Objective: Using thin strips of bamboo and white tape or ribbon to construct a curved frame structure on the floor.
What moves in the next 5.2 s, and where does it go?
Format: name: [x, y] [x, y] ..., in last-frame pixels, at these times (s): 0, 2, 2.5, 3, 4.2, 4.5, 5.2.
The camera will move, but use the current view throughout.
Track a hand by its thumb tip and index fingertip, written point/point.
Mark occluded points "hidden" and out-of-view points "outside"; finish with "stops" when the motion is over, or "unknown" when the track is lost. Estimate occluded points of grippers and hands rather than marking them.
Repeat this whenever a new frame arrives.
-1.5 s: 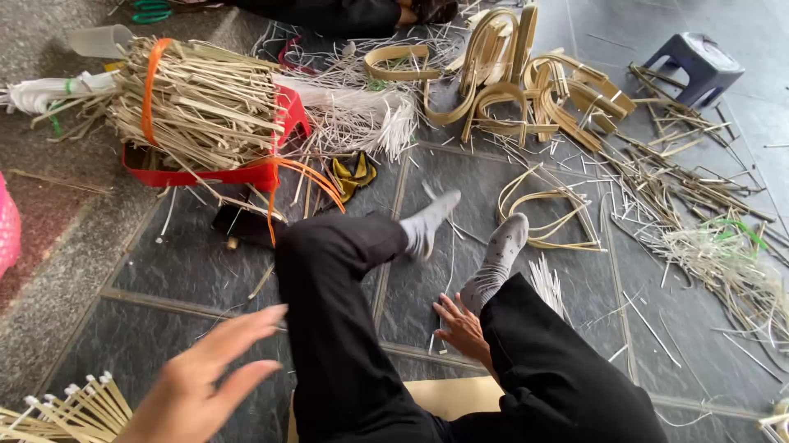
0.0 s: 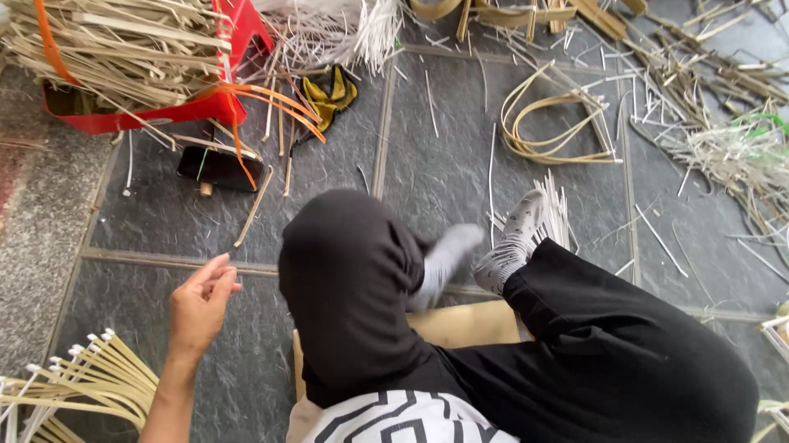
curved bamboo frame with white crossbars: [555, 127] [555, 127] [555, 127] [555, 127] [454, 163] [439, 163] [441, 166]
left hand: [230, 277]/[226, 259] [226, 263]/[225, 245] [195, 250]/[194, 235] [408, 167]/[416, 151] [439, 144]/[445, 127] [430, 148]/[432, 140] [421, 148]/[427, 155]

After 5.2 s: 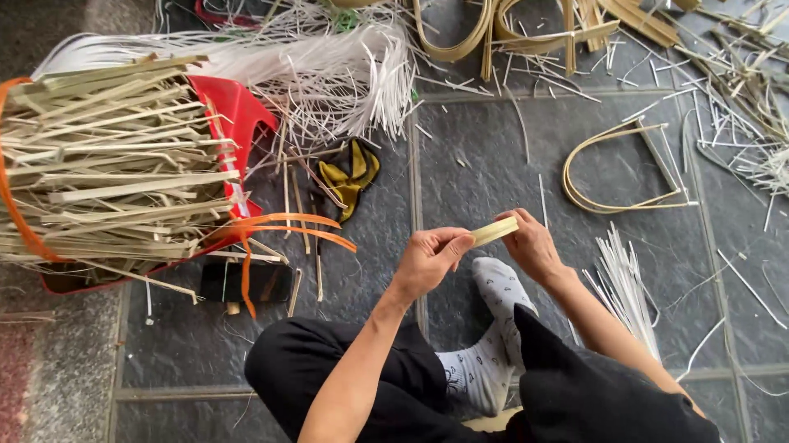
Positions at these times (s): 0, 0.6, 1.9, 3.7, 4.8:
curved bamboo frame with white crossbars: [491, 234] [495, 228] [457, 247] [452, 242] [460, 273]
left hand: [472, 241]/[478, 242] [481, 227]/[485, 234] [435, 244]/[437, 255] [427, 246]/[417, 260] [450, 265]/[457, 270]
right hand: [502, 231]/[498, 223] [508, 229]/[509, 225] [476, 249]/[476, 232] [469, 254]/[469, 224] [481, 278]/[468, 251]

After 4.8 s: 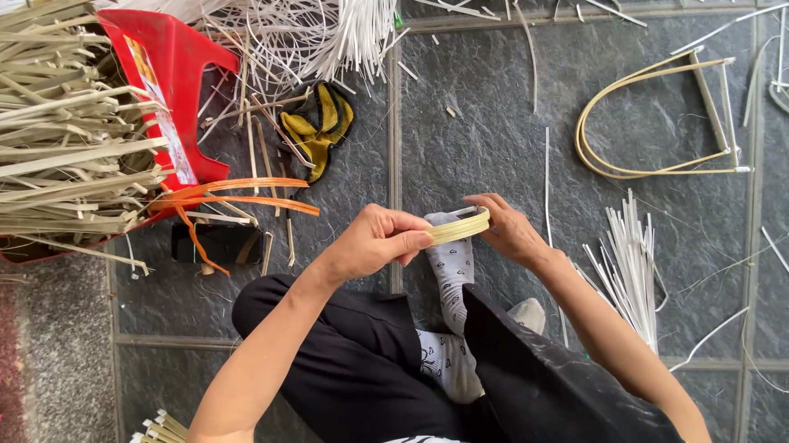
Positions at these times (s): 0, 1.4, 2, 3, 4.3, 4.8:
white binding strip: hidden hidden hidden [637, 304] [482, 290] [467, 273]
left hand: [429, 239]/[438, 243] [427, 225]/[439, 227] [429, 228]/[439, 232] [426, 231]/[437, 227] [427, 224]/[441, 222] [432, 225]/[445, 214]
right hand: [479, 232]/[469, 200] [477, 223]/[475, 212] [451, 240]/[448, 204] [629, 256]/[637, 258] [458, 263]/[451, 261] [453, 235]/[442, 233]

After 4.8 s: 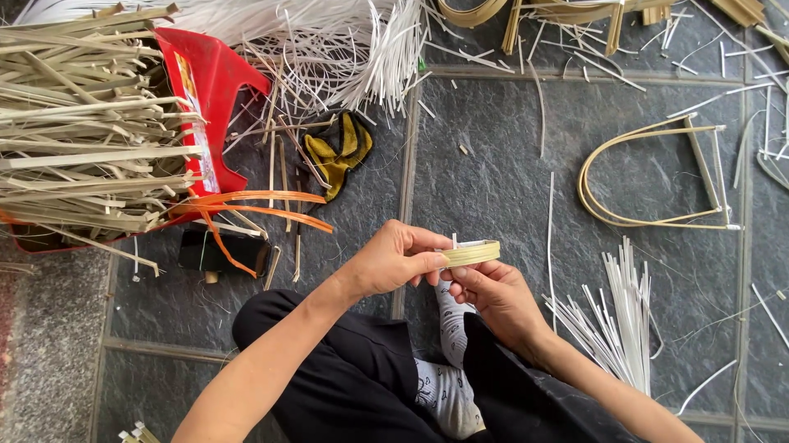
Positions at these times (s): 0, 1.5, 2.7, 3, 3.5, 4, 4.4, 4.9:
white binding strip: [475, 308] [507, 329] [518, 203] [525, 204] [432, 173] [451, 363] [409, 264] [446, 220]
left hand: [445, 258]/[457, 249] [450, 249]/[448, 262] [444, 259]/[447, 259] [444, 257]/[448, 250] [445, 251]/[445, 258] stops
right hand: [463, 270]/[452, 267] [466, 270]/[447, 263] [440, 219]/[448, 223] [438, 221]/[442, 230] [478, 228]/[474, 221] [447, 260]/[454, 255] [438, 231]/[449, 235] [459, 194]/[461, 210]

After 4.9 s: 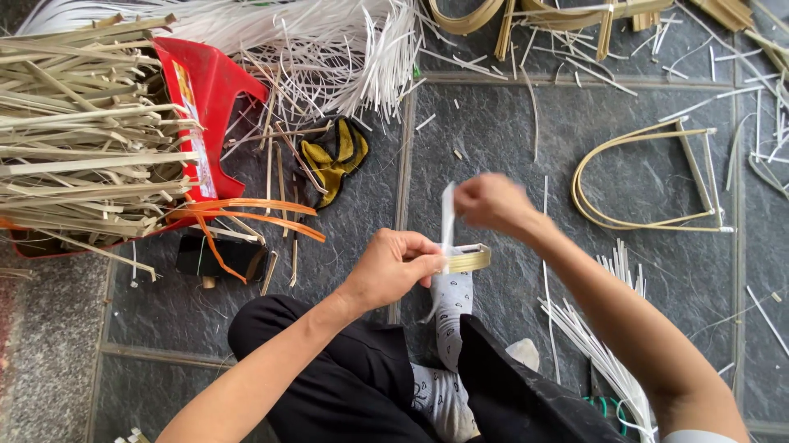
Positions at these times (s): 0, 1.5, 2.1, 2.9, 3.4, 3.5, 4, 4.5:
white binding strip: [448, 221] [472, 214] [447, 221] [425, 241] [418, 299] [413, 300] [410, 275] [415, 294]
right hand: [460, 196]/[462, 211] [440, 233]/[445, 243] [439, 288]/[442, 281] [445, 233]/[453, 243] [463, 259]/[465, 257] [442, 284]/[443, 280] [437, 238]/[439, 234] [448, 249]/[447, 243]

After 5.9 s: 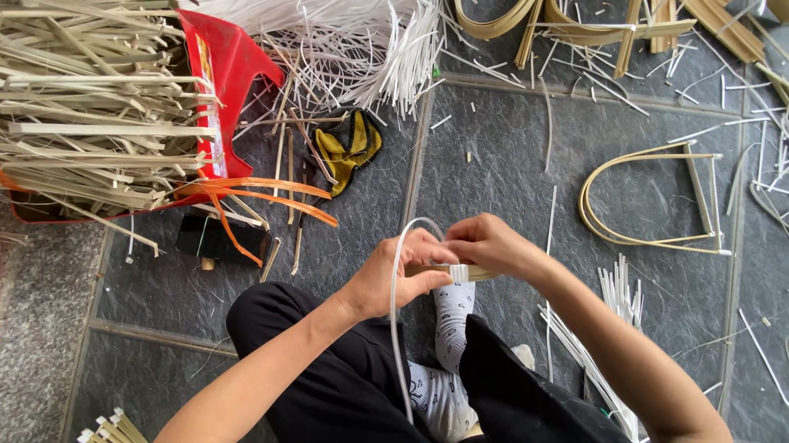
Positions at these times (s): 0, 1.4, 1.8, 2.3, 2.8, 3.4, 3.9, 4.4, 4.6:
curved bamboo frame with white crossbars: [456, 272] [457, 269] [461, 256] [457, 261] [442, 265] [461, 272] [450, 264] stops
white binding strip: [396, 283] [532, 214] [434, 295] [466, 341] [477, 303] [457, 189] [412, 299] [525, 312] [545, 224]
left hand: [449, 276]/[453, 259] [455, 287]/[464, 258] [453, 272]/[461, 257] [455, 272]/[462, 261] [460, 284]/[439, 249] [448, 283]/[450, 261] stops
right hand: [448, 238]/[452, 247] [457, 247]/[459, 255] [491, 248]/[495, 232] [467, 298]/[464, 290] [451, 255]/[443, 249] [451, 250]/[451, 255] [449, 289]/[442, 291] [465, 259]/[470, 251] [473, 231]/[477, 229]

